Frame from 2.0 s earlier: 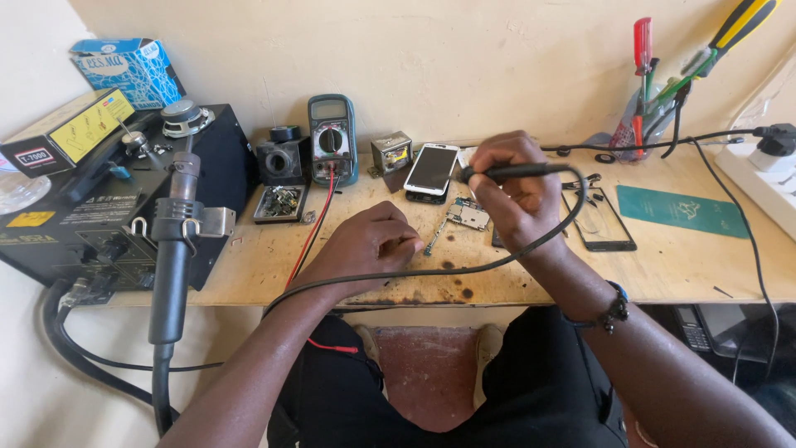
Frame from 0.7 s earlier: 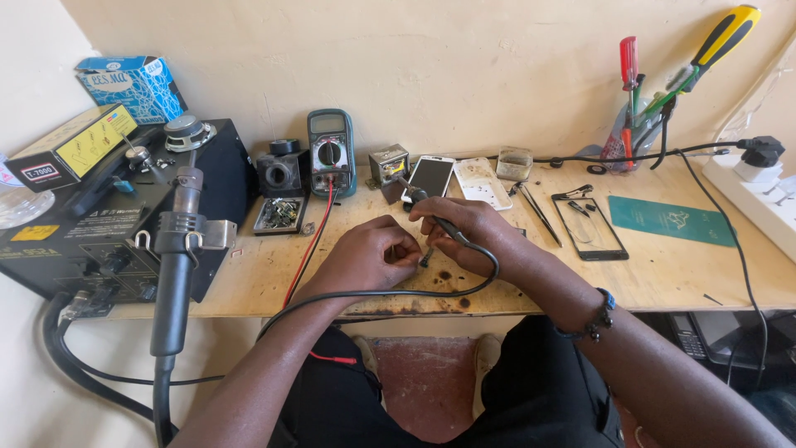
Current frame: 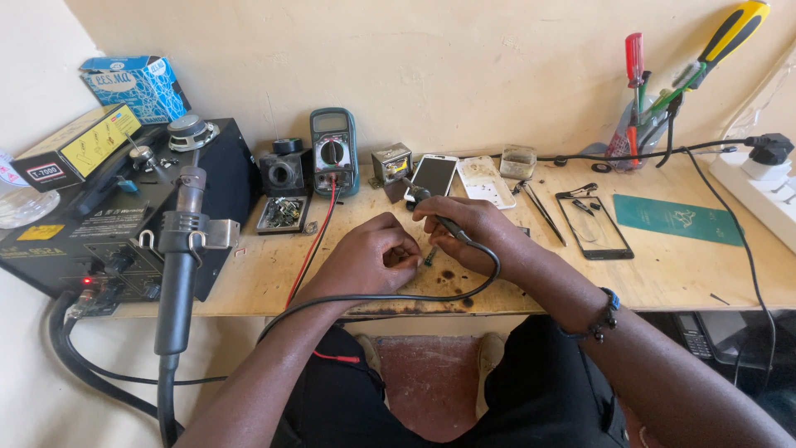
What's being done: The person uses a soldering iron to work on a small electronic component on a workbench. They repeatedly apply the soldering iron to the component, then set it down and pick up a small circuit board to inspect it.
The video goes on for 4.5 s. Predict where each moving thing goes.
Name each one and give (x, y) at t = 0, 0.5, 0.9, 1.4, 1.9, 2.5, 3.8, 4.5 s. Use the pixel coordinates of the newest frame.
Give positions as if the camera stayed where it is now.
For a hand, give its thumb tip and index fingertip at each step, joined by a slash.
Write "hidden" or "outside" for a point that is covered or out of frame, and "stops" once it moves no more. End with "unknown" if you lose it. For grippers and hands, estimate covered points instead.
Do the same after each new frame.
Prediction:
black soldering iron: (434, 213) (435, 215) (440, 203) (483, 179) (491, 177) (488, 191) (479, 197) (479, 202)
right hand: (435, 237)/(411, 214) (434, 238)/(413, 215) (433, 215)/(414, 203) (490, 163)/(464, 171) (470, 178)/(472, 176) (465, 193)/(470, 192) (452, 211)/(456, 208) (457, 219)/(457, 212)

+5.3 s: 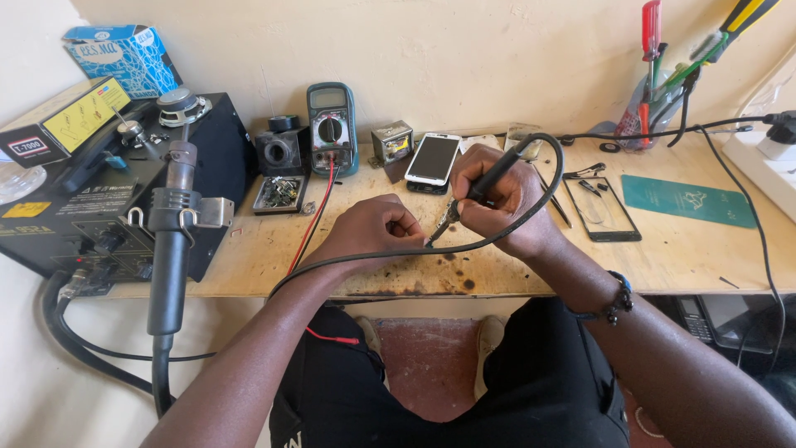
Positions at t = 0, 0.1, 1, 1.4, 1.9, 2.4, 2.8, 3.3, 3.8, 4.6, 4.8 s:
right hand: (458, 202)/(457, 194) (458, 203)/(456, 196) (456, 208)/(455, 199) (456, 208)/(456, 200) (457, 208)/(454, 200) (473, 194)/(471, 188) (475, 191)/(475, 184) (467, 200)/(465, 192) stops

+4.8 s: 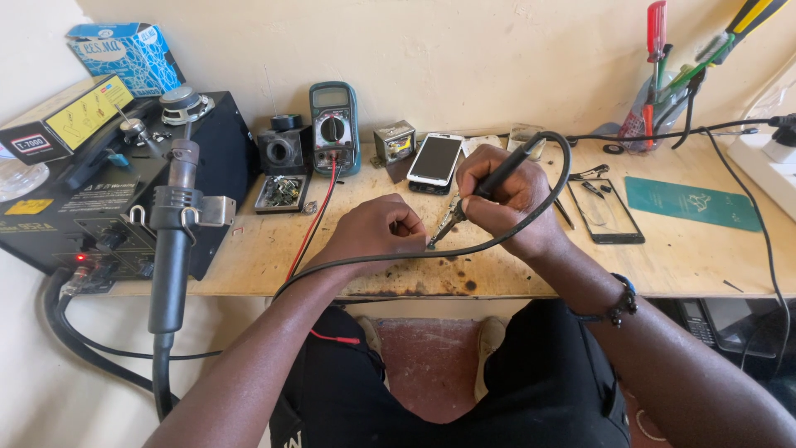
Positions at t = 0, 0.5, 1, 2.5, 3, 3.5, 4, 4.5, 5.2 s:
black soldering iron: (489, 183) (484, 186) (492, 181) (489, 184) (499, 174) (463, 183) (452, 188) (453, 190) (459, 185)
left hand: (437, 240)/(421, 239) (436, 240)/(423, 240) (434, 238)/(422, 239) (433, 239)/(421, 238) (431, 235)/(420, 235) (415, 206)/(407, 203) (421, 216)/(415, 212) stops
right hand: (465, 199)/(463, 193) (462, 202)/(458, 196) (466, 196)/(466, 192) (465, 197)/(465, 191) (480, 181)/(480, 176) (444, 186)/(434, 184) (425, 203)/(420, 192) stops

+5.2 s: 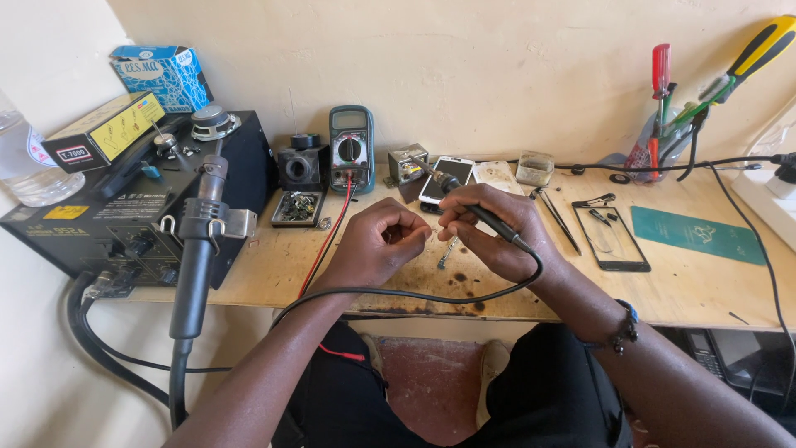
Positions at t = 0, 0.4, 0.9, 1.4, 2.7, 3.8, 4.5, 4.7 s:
black soldering iron: (473, 207) (477, 204) (484, 202) (509, 177) (505, 200) (497, 201) stops
left hand: (432, 232)/(424, 230) (431, 230)/(423, 230) (431, 231)/(424, 230) (431, 250)/(425, 250) (434, 256)/(430, 256) stops
right hand: (443, 224)/(436, 213) (450, 221)/(443, 204) (454, 212)/(446, 193) (504, 167)/(480, 160) (486, 202)/(484, 187) (474, 213)/(480, 205) stops

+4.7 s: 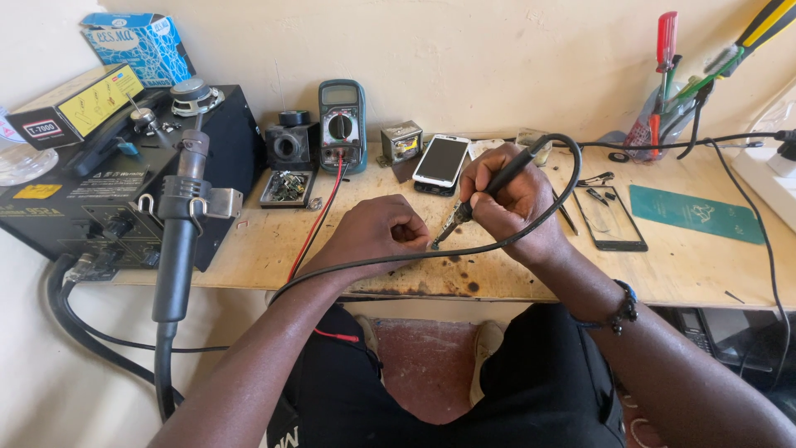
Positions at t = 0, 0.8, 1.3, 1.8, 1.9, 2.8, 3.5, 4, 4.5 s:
black soldering iron: (494, 183) (502, 184) (500, 184) (497, 185) (497, 185) (493, 190) (504, 183) (509, 171) (444, 138)
left hand: (430, 239)/(425, 240) (432, 239)/(425, 242) (432, 244)/(422, 244) (434, 241)/(423, 243) (433, 243)/(423, 242) (440, 239)/(424, 240) (441, 241)/(426, 240) (432, 227)/(421, 232) (423, 220)/(419, 233)
right hand: (470, 196)/(476, 189) (476, 194)/(483, 188) (478, 195)/(484, 189) (472, 197)/(478, 190) (472, 196)/(478, 190) (473, 201)/(477, 194) (482, 192)/(488, 189) (483, 173)/(492, 169) (438, 142)/(435, 141)

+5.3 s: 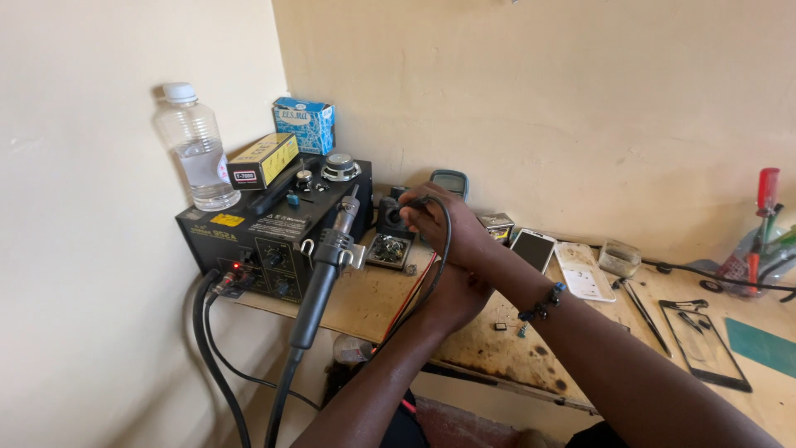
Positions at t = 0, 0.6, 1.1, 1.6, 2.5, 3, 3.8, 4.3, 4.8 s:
small phone circuit board: (524, 327) (524, 327) (524, 327) (560, 299) (566, 289) (553, 254) (513, 257) (516, 261) (504, 276)
left hand: (500, 267)/(486, 294) (502, 276)/(493, 285) (509, 286)/(504, 294) (519, 293)/(511, 294) (556, 313)/(541, 303) (535, 276)/(531, 270) (528, 278)/(524, 264) (514, 262)/(508, 266) (506, 275)/(501, 271)
right hand: (404, 208)/(400, 199) (518, 232)/(503, 220) (566, 297)/(561, 278) (549, 312)/(544, 288) (545, 309)/(541, 270) (605, 238)/(591, 226) (552, 271)/(551, 280) (552, 285)/(551, 292) (554, 351)/(541, 325)

